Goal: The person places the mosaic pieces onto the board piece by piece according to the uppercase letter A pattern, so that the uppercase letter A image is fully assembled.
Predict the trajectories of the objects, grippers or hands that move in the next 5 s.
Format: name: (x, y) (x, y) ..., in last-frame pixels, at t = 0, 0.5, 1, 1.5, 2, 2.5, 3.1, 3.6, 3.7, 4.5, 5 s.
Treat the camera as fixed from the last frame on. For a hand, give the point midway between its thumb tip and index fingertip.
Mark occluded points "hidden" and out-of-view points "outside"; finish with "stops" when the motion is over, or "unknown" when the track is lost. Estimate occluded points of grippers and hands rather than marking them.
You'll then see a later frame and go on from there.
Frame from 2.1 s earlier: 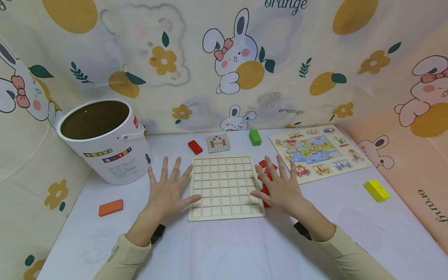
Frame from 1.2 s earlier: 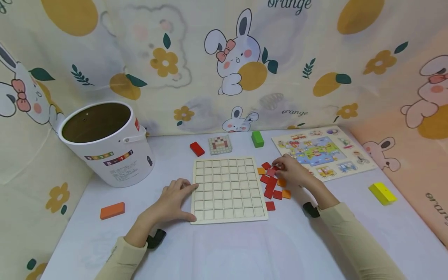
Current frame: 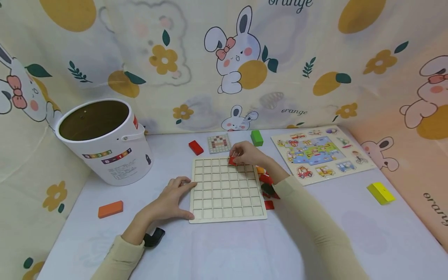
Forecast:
red square mosaic tile: (266, 165) (266, 165) (266, 165) (267, 166) (262, 161) (221, 165) (216, 169) stops
red square mosaic tile: (270, 173) (270, 173) (270, 173) (270, 173) (270, 173) (270, 173) (270, 173) (270, 173) (270, 173) (271, 175) (251, 167)
right hand: (237, 158) (227, 160) (256, 159) (271, 165) (264, 162) (224, 163) (220, 167) (226, 163) (234, 162) (272, 173) (254, 164)

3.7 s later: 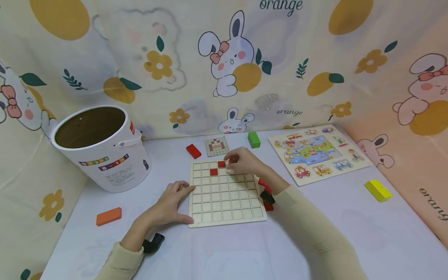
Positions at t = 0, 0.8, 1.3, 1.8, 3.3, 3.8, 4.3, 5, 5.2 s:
red square mosaic tile: (268, 175) (269, 175) (248, 169) (230, 170) stops
red square mosaic tile: (270, 183) (270, 183) (270, 183) hidden (270, 184) (268, 178) (218, 172) (205, 179) (206, 180)
right hand: (232, 164) (270, 174) (251, 165) (233, 168) (272, 184) (268, 180) (223, 170) (209, 179) (211, 176)

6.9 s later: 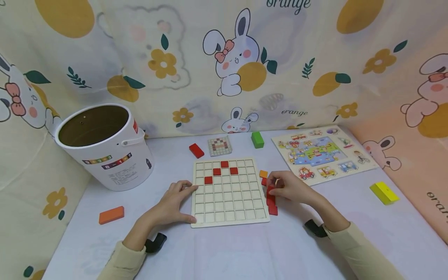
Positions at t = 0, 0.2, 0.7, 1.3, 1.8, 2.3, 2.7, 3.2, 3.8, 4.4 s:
red square mosaic tile: (271, 191) (245, 185) (209, 185) stops
red square mosaic tile: (271, 194) (271, 194) (271, 194) (271, 194) (271, 194) (271, 194) (271, 196) (271, 193) (211, 193) (209, 197)
right hand: (271, 191) (249, 184) (213, 185) (214, 187) (222, 180) (269, 190) (274, 196) (271, 193) (215, 191) (211, 196)

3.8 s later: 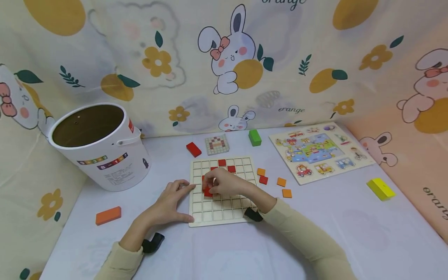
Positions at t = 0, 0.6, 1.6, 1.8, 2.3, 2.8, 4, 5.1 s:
red square mosaic tile: hidden hidden hidden (269, 203) (270, 205) (257, 183) (241, 176) (241, 176)
right hand: (212, 190) (209, 195) (266, 196) (272, 203) (271, 204) (260, 182) (267, 179) (259, 179)

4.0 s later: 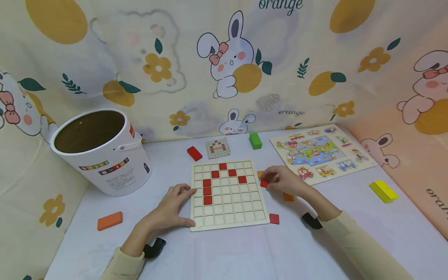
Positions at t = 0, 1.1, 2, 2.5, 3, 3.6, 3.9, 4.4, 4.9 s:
red square mosaic tile: (265, 184) (259, 183) (244, 187) stops
red square mosaic tile: (274, 219) (274, 219) (274, 219) (274, 219) (274, 219) (261, 200) (246, 194) (245, 198) (246, 199)
right hand: (268, 182) (260, 182) (250, 185) (271, 207) (277, 218) (264, 200) (250, 192) (248, 195) (249, 196)

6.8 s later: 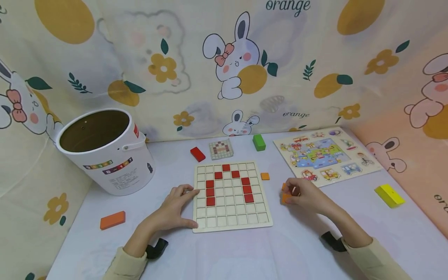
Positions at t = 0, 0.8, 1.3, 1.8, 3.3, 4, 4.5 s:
orange square mosaic tile: (286, 198) (219, 191) stops
orange square mosaic tile: (265, 176) (265, 176) (265, 176) (265, 176) (228, 191) stops
right hand: (287, 197) (223, 189) (231, 182) (270, 174) (231, 189) (270, 179) (286, 189)

